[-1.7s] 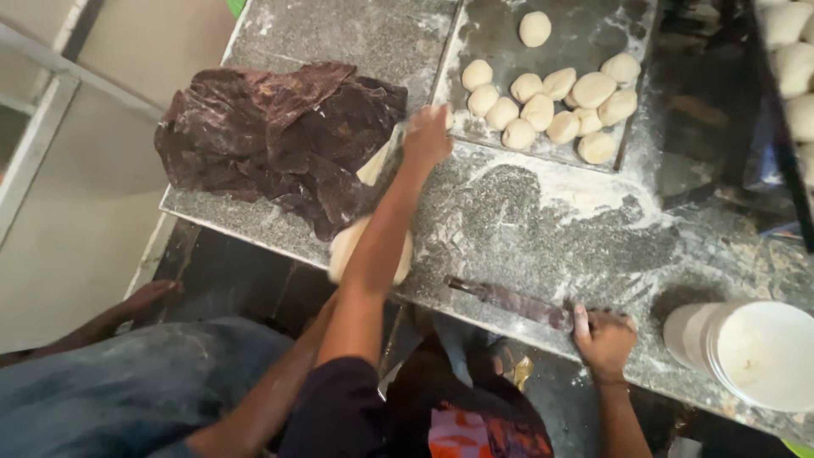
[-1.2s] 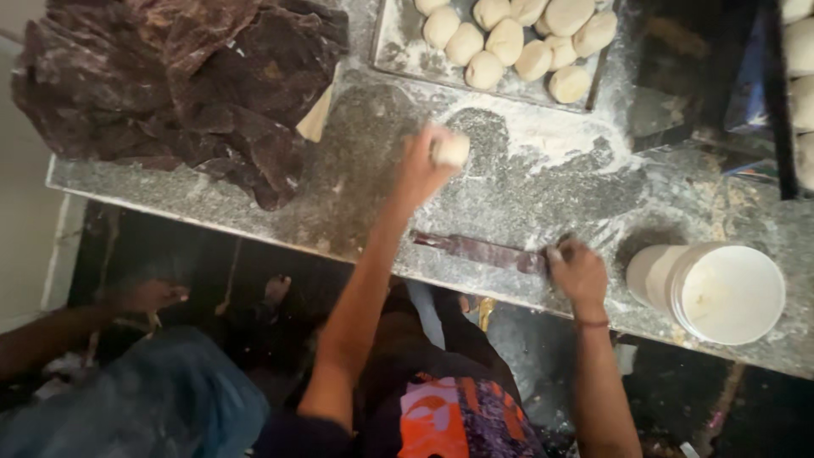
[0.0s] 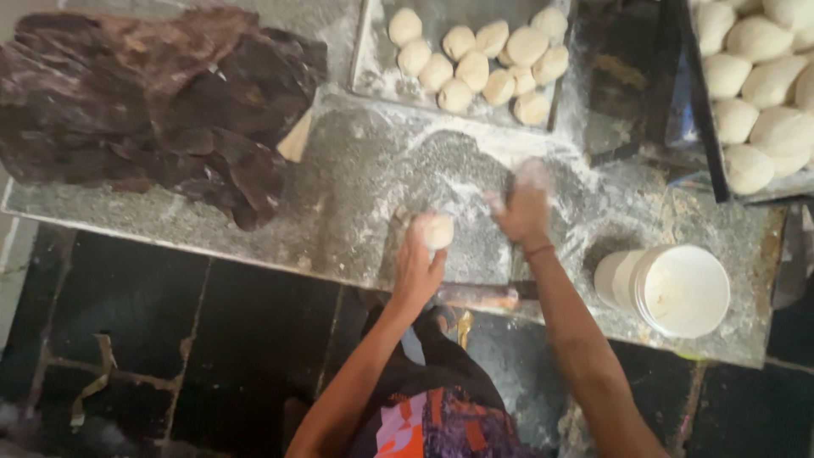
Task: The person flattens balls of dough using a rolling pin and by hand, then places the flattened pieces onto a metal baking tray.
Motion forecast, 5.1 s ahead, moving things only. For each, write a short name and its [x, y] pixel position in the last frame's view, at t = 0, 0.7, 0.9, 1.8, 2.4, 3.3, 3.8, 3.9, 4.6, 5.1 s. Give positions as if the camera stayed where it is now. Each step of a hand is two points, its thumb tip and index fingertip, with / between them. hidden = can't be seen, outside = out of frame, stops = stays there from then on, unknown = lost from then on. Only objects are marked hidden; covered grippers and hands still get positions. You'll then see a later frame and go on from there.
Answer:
dark wooden rolling pin: [481, 295] [481, 295] [468, 297] [457, 291] [477, 225] [479, 221] [467, 241] [476, 207] [459, 256] [421, 278]
piece of dough: [436, 232] [488, 225] [478, 232] [467, 247] [475, 221] [472, 232] [472, 226] [472, 227] [471, 219] [432, 176]
left hand: [444, 243]/[429, 213] [443, 246]/[454, 225] [432, 276]/[429, 267] [428, 268]/[418, 275] [453, 161]/[436, 125] [445, 157]/[408, 124] [436, 196]/[412, 156] [447, 144]/[419, 106] [416, 243]/[403, 258] [379, 253]/[366, 267]
right hand: [483, 195]/[529, 164] [662, 145]/[701, 120] [459, 185]/[490, 153] [502, 269]/[505, 269] [537, 191]/[538, 202] [535, 210]/[541, 209] [512, 229]/[540, 207] [530, 177]/[569, 159] [486, 216]/[514, 193] [460, 213]/[449, 190]

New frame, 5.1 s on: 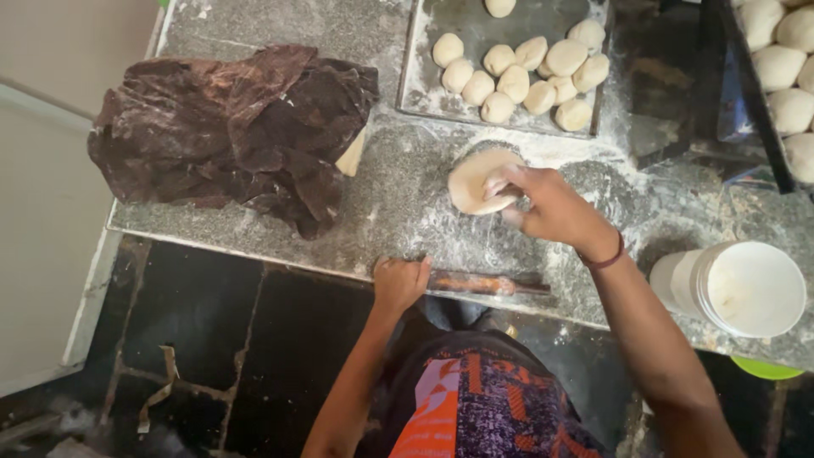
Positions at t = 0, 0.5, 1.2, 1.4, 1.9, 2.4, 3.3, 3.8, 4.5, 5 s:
dark wooden rolling pin: [471, 282] [473, 281] [481, 271] [495, 232] [475, 274] [492, 239] [634, 202] [587, 210] [612, 217] [592, 221]
piece of dough: [483, 181] [482, 226] [486, 252] [491, 240] [488, 244] [488, 240] [496, 230] [402, 162] [413, 152] [413, 152]
piece of dough: [448, 50] [448, 50] [448, 50] [448, 50] [448, 50] [448, 50] [448, 50] [448, 50] [458, 57] [435, 139]
left hand: [428, 260]/[416, 275] [428, 256]/[414, 273] [454, 230]/[440, 221] [475, 178]/[460, 146] [444, 232]/[435, 198] [474, 181]/[460, 143] [501, 204]/[507, 199] [389, 157]/[376, 142] [469, 64]/[487, 43] [459, 135]/[446, 101]
right hand: [511, 214]/[499, 193] [501, 232]/[508, 206] [539, 273]/[550, 267] [551, 217]/[590, 193] [519, 291]/[540, 271] [542, 233]/[573, 213] [600, 243]/[585, 266] [591, 246]/[577, 267] [588, 254]/[590, 259] [597, 257]/[602, 269]

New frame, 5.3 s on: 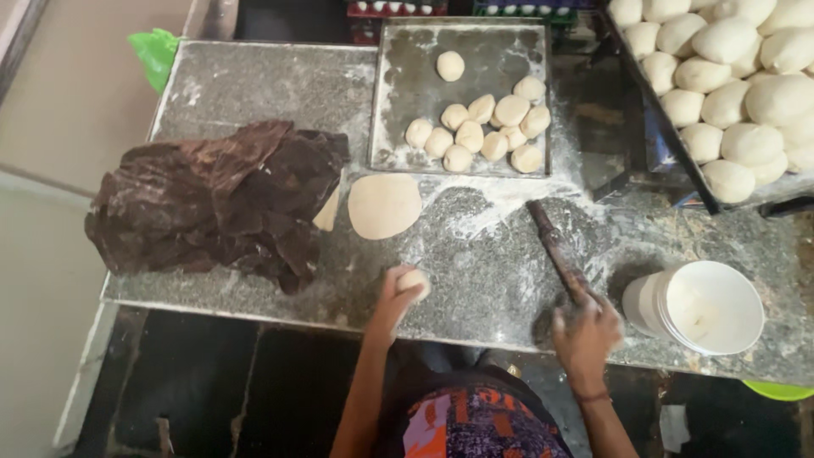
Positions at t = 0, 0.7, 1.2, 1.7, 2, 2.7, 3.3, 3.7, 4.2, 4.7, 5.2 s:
dark wooden rolling pin: [561, 263] [565, 269] [565, 269] [565, 269] [565, 269] [555, 256] [495, 300] [496, 263] [495, 259] [480, 300] [468, 332]
piece of dough: [412, 284] [493, 250] [475, 264] [493, 242] [478, 241] [490, 289] [488, 286] [490, 283] [491, 278] [492, 276] [484, 273]
left hand: [426, 278]/[416, 260] [497, 267]/[489, 234] [388, 286]/[385, 279] [391, 296]/[380, 302] [390, 294]/[382, 299] [463, 256]/[451, 248] [454, 265]/[441, 229] [464, 216]/[447, 183] [464, 211]/[448, 178] [447, 271]/[436, 250] [418, 309]/[406, 325]
right hand: [551, 308]/[582, 290] [550, 323]/[551, 313] [441, 219]/[467, 187] [476, 242]/[483, 228] [454, 256]/[472, 232] [584, 262]/[588, 280] [541, 277]/[559, 266] [549, 227]/[560, 222] [545, 222]/[571, 207] [522, 295]/[535, 270] [472, 263]/[479, 255]

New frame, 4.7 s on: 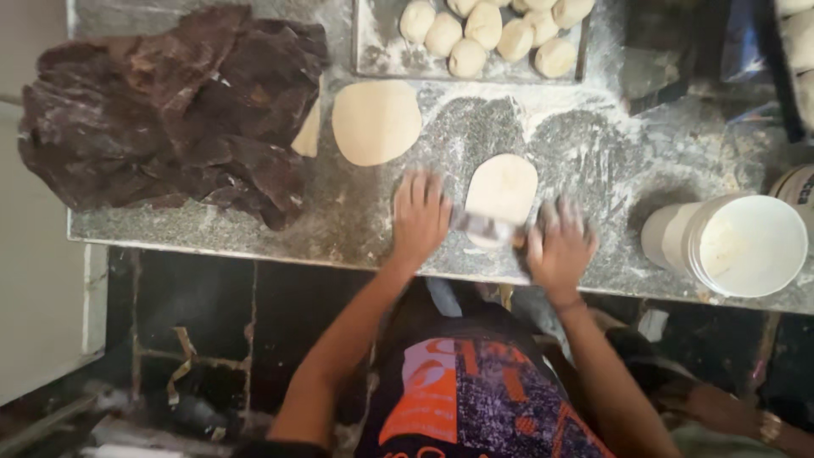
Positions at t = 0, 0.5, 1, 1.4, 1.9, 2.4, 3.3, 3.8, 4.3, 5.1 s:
dark wooden rolling pin: [486, 229] [471, 264] [475, 259] [490, 196] [476, 231] [483, 182] [502, 277] [504, 265] [501, 209] [493, 133]
piece of dough: [500, 200] [491, 197] [479, 215] [481, 211] [480, 217] [478, 220] [487, 193] [359, 97] stops
left hand: [450, 197]/[437, 172] [417, 238]/[404, 254] [425, 229]/[410, 244] [445, 146]/[427, 121] [427, 206]/[403, 175] [422, 123]/[382, 98] [476, 181]/[483, 170] [329, 165]/[334, 162] [338, 310]/[333, 319] [350, 412]/[356, 413]
right hand: [533, 222]/[550, 193] [479, 189]/[487, 178] [539, 234]/[539, 225] [552, 150]/[571, 138] [512, 217]/[540, 192] [519, 115]/[551, 91] [563, 237]/[562, 245] [553, 230]/[564, 244] [539, 218]/[551, 219] [428, 258]/[421, 252]

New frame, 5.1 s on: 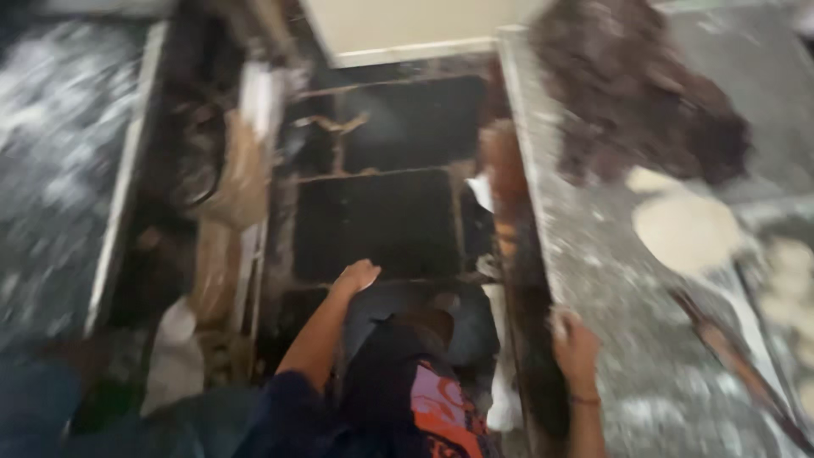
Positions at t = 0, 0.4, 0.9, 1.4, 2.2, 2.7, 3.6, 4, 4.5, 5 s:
left hand: [387, 266]/[378, 273] [325, 290]/[329, 302] [262, 258]/[273, 259] [267, 197]/[270, 209] [173, 3]/outside [142, 10]/[122, 22] [121, 7]/[110, 12] [128, 13]/[113, 14] [176, 32]/[183, 43] [137, 13]/[155, 29]

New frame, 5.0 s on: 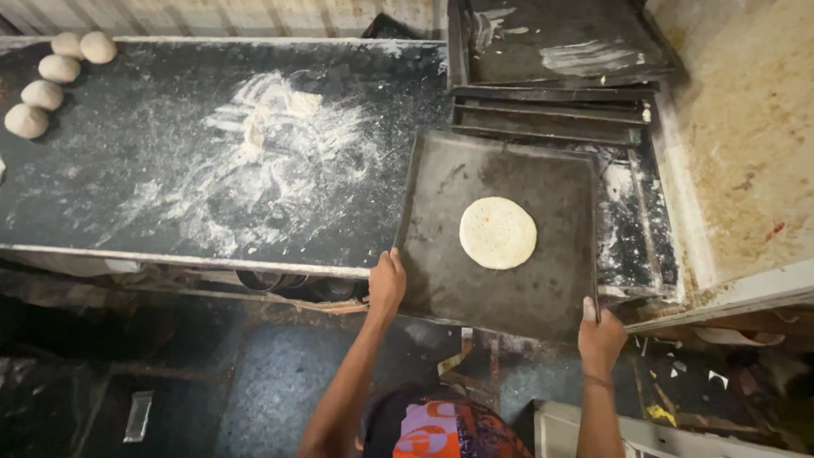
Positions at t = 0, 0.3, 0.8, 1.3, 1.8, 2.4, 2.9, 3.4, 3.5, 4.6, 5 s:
metal baking tray with a flatbread: [497, 235] [499, 231] [497, 232] [495, 239] [496, 241] [496, 243] [495, 240] [499, 231] [500, 230] [492, 217] [492, 217]
left hand: [394, 249]/[393, 261] [395, 245]/[394, 259] [394, 252]/[389, 262] [392, 261]/[388, 270] [393, 261]/[389, 273] [392, 267]/[386, 277] [393, 264]/[385, 271] [398, 253]/[396, 266] [400, 251]/[400, 265] [346, 278]/[346, 282] [296, 287]/[301, 293]
right hand: [585, 296]/[590, 313] [588, 290]/[593, 307] [587, 295]/[592, 312] [585, 304]/[588, 319] [588, 310]/[591, 325] [585, 313]/[586, 330] [588, 307]/[593, 321] [592, 300]/[599, 316] [593, 298]/[603, 319] [565, 350]/[552, 348] [519, 401]/[514, 395]

